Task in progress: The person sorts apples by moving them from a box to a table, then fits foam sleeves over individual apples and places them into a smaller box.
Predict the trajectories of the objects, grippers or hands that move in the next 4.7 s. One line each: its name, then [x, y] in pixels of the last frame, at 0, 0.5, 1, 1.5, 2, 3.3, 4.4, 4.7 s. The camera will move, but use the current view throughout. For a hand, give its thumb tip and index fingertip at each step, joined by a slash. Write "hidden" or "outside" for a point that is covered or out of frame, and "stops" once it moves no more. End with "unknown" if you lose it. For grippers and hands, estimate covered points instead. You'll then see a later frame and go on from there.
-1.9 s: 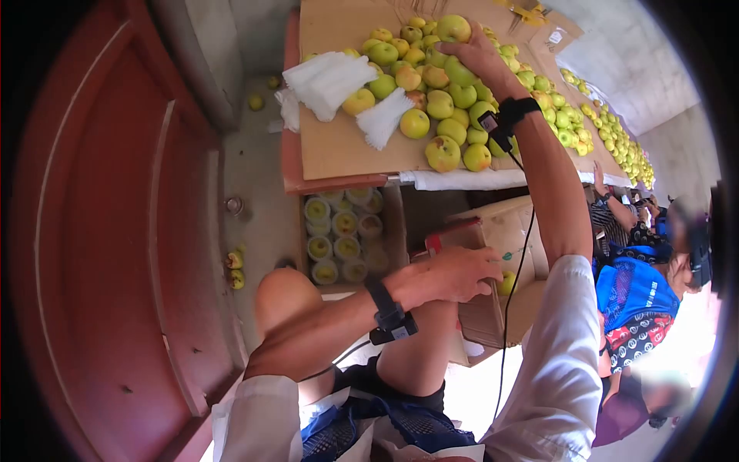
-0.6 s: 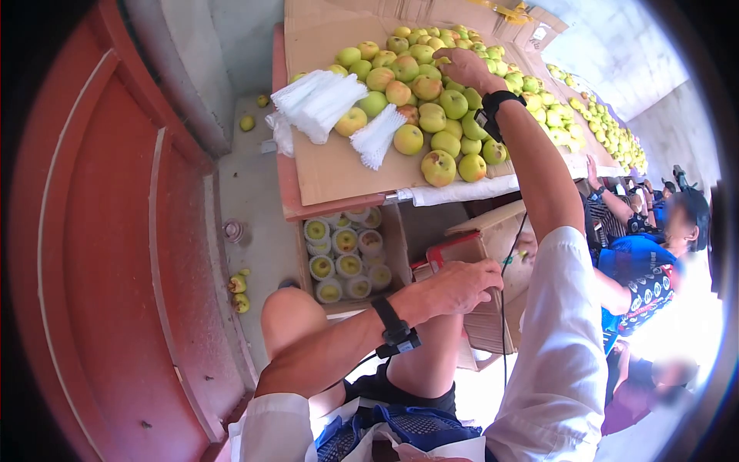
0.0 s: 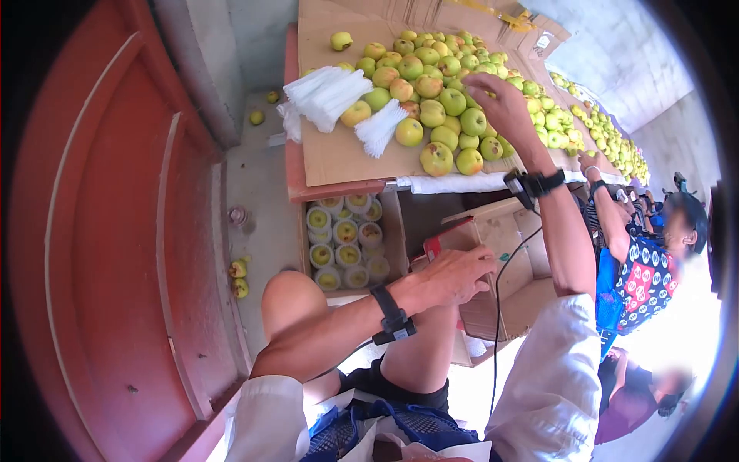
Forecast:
open cardboard box: [502, 271] [528, 293] [533, 292] [529, 277] [526, 276] [527, 262] [515, 259] [516, 260]
large yellow-green apple: hidden hidden [489, 282] [467, 265] [453, 253] hidden hidden hidden
left hand: [483, 289]/[490, 271] [484, 295]/[490, 279] [465, 300]/[470, 288] [465, 297]/[471, 286] [467, 294]/[471, 284] [478, 292]/[479, 281] [477, 292]/[481, 280] [477, 288]/[484, 277]
right hand: [474, 90]/[467, 79] [569, 234]/[561, 225] [517, 271]/[509, 258] [443, 269]/[447, 238] [468, 263]/[460, 230] [472, 288]/[465, 294] [472, 290]/[462, 297] [474, 282]/[463, 287]

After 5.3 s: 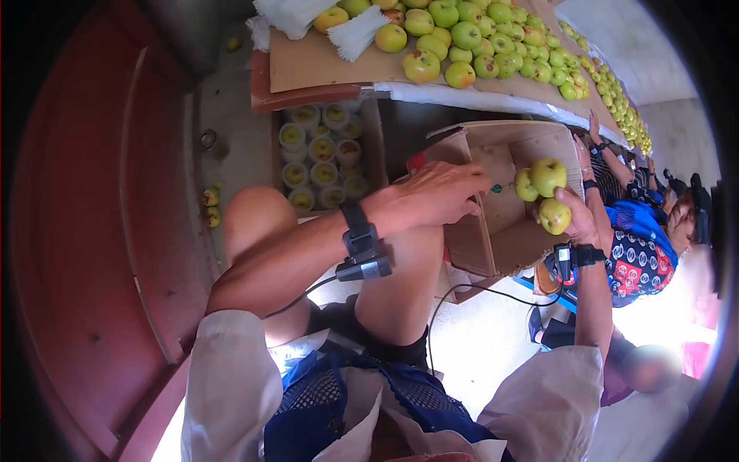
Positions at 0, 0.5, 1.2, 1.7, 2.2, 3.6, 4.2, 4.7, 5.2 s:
open cardboard box: [508, 199] [500, 201] [496, 400] stops
large yellow-green apple: [548, 177] [558, 137] [496, 204] [335, 305] [404, 308] [344, 295] [385, 272] [443, 245] [521, 133]
small yellow-green apple: [527, 185] [520, 142] [452, 220] [307, 329] [370, 324] [313, 305] [354, 284] [409, 260] [476, 138]
blemished yellow apple: [554, 215] [567, 216] [508, 398] [379, 397] [440, 402] [350, 430] [446, 391] [509, 381] [519, 241]
left hand: [473, 211]/[477, 196] [430, 158]/[439, 140] [330, 57]/[342, 49] [298, 41]/[308, 37] [296, 42]/[307, 36] [262, 41]/[277, 36] [262, 43]/[271, 35] [261, 39]/[274, 30] [254, 40]/[264, 32]
right hand: [556, 190]/[537, 178] [580, 167]/[536, 119] [515, 237]/[463, 181] [347, 341]/[296, 291] [415, 344]/[370, 285] [353, 316]/[317, 285] [391, 297]/[356, 257] [457, 275]/[416, 226] [534, 149]/[498, 130]

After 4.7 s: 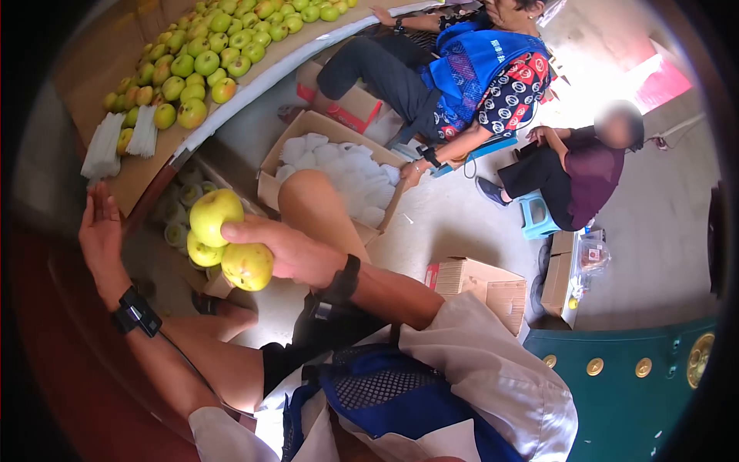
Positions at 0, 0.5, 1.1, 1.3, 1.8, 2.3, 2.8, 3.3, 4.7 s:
large yellow-green apple: [216, 217] [189, 116] [127, 112] [136, 85] [150, 68] [159, 70] [123, 153] [109, 168] [113, 173]
small yellow-green apple: [204, 247] [213, 127] [149, 117] [153, 99] [161, 91] [167, 94] [161, 111] [142, 129] [150, 135]
blemished yellow apple: [247, 264] [243, 140] [162, 118] [167, 100] [181, 94] [182, 99] [158, 165] [146, 167] [153, 153]
white foam net sleeve: [143, 131] [143, 131] [143, 131] [143, 131] [146, 124] [134, 121] [74, 171] [100, 182] [116, 193]
left hand: [92, 198]/[94, 186] [83, 205]/[85, 195] [75, 238]/[74, 227] [95, 204]/[96, 196] [153, 143]/[139, 144] [134, 143]/[123, 141] [83, 191]/[73, 200] [105, 203]/[96, 206] [121, 215]/[114, 217]
right hand: [227, 227]/[203, 223] [224, 99]/[211, 114] [141, 90]/[144, 95] [152, 69]/[153, 76] [169, 59]/[165, 67] [168, 69]/[167, 72] [134, 173]/[138, 129] [127, 178]/[128, 132] [145, 135]/[146, 148]

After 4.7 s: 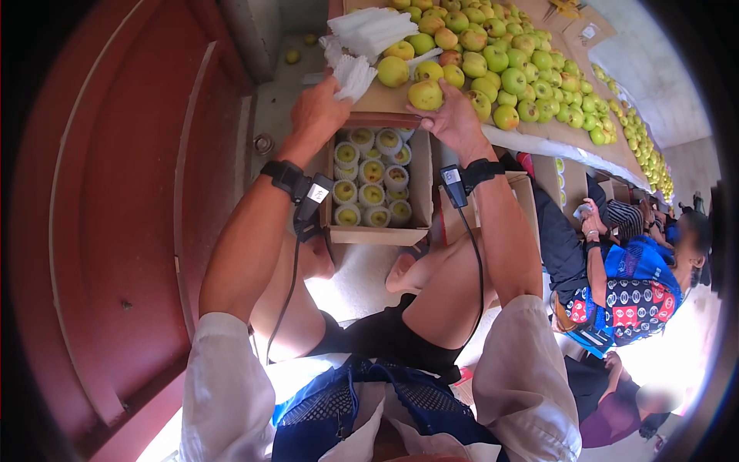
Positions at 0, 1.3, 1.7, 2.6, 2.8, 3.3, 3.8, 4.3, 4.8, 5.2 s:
blemished yellow apple: [425, 96] [414, 89] [413, 88] [412, 81] stops
white foam net sleeve: [353, 76] [346, 74] [350, 83] [368, 79] [383, 79] [395, 95] [390, 131] [479, 109] [476, 66] [435, 29]
white foam net sleeve: hidden hidden hidden hidden [371, 72] [376, 80] [341, 101] [249, 106] [362, 133] [459, 196]
left hand: [347, 101]/[335, 92] [342, 95]/[328, 89] [347, 104]/[335, 99] [362, 107]/[350, 97] [372, 106]/[364, 98] [383, 121]/[377, 112] [368, 104]/[373, 95] [246, 82]/[264, 102] [368, 107]/[368, 123] [451, 193]/[458, 186]
right hand: [439, 78]/[422, 84] [404, 97]/[430, 88] [403, 99]/[429, 90] [389, 94]/[390, 96] [396, 89]/[381, 92] [403, 101]/[392, 95] [397, 132]/[381, 114] [483, 101]/[470, 94] [479, 88]/[471, 83] [435, 45]/[440, 57]

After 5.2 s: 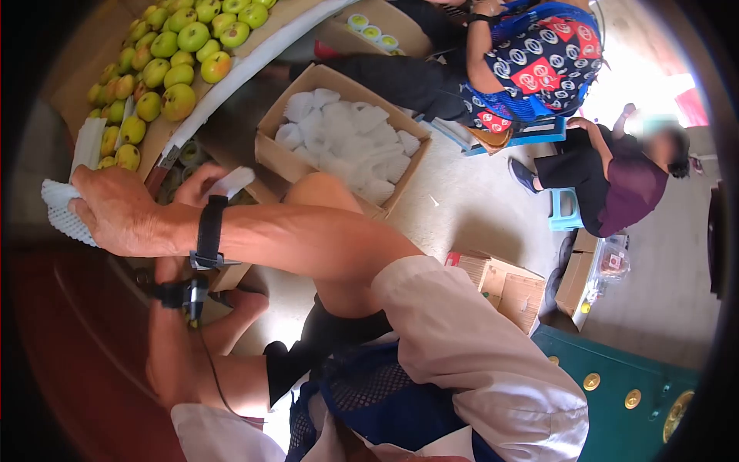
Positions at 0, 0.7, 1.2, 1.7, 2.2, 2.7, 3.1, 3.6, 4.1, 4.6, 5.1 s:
white foam net sleeve: [69, 211] [77, 193] [92, 151] [91, 142] [84, 201] [92, 239] [99, 249] [92, 223] [85, 213] [81, 215] [81, 228]
white foam net sleeve: [231, 185] [289, 132] [297, 133] hidden hidden hidden hidden hidden hidden hidden hidden
left hand: [224, 190]/[226, 178] [306, 159]/[306, 151] [297, 157]/[299, 145] [171, 203]/[174, 192] [86, 216]/[90, 200] [84, 245]/[88, 227] [88, 260]/[89, 242] [98, 231]/[98, 213] [96, 222]/[96, 209] [94, 227]/[91, 222] [85, 257]/[72, 240]
right hand: [80, 210]/[91, 198] [97, 197]/[103, 183] [108, 153]/[116, 143] [94, 139]/[104, 138] [84, 201]/[88, 187] [90, 236]/[90, 232] [118, 251]/[115, 237] [108, 218]/[105, 211] [103, 206]/[104, 196] [87, 210]/[93, 209] [81, 206]/[90, 227]

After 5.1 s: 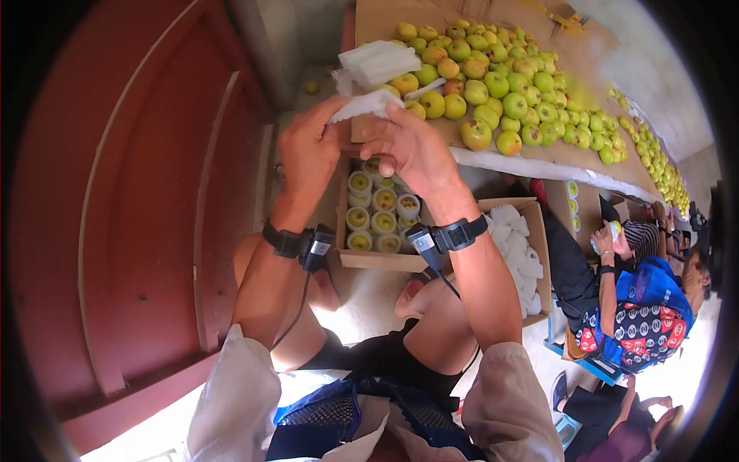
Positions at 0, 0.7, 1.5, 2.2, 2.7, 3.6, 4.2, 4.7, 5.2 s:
white foam net sleeve: [366, 106] [401, 118] [373, 136] [384, 127] [386, 129] [384, 137] [386, 128] [388, 133] [373, 136]
left hand: [331, 122]/[343, 98] [395, 151]/[393, 114] [356, 119]/[372, 114] [372, 135]/[377, 119] [359, 125]/[372, 115] [357, 126]/[368, 114] [359, 124]/[369, 122] [372, 134]/[368, 128] [362, 141]/[353, 130]
right hand: [398, 102]/[370, 118] [407, 125]/[410, 108] [392, 130]/[381, 131] [419, 111]/[403, 111] [415, 113]/[395, 110] [400, 129]/[396, 134] [407, 114]/[401, 118] [396, 118]/[398, 118] [390, 124]/[391, 123]

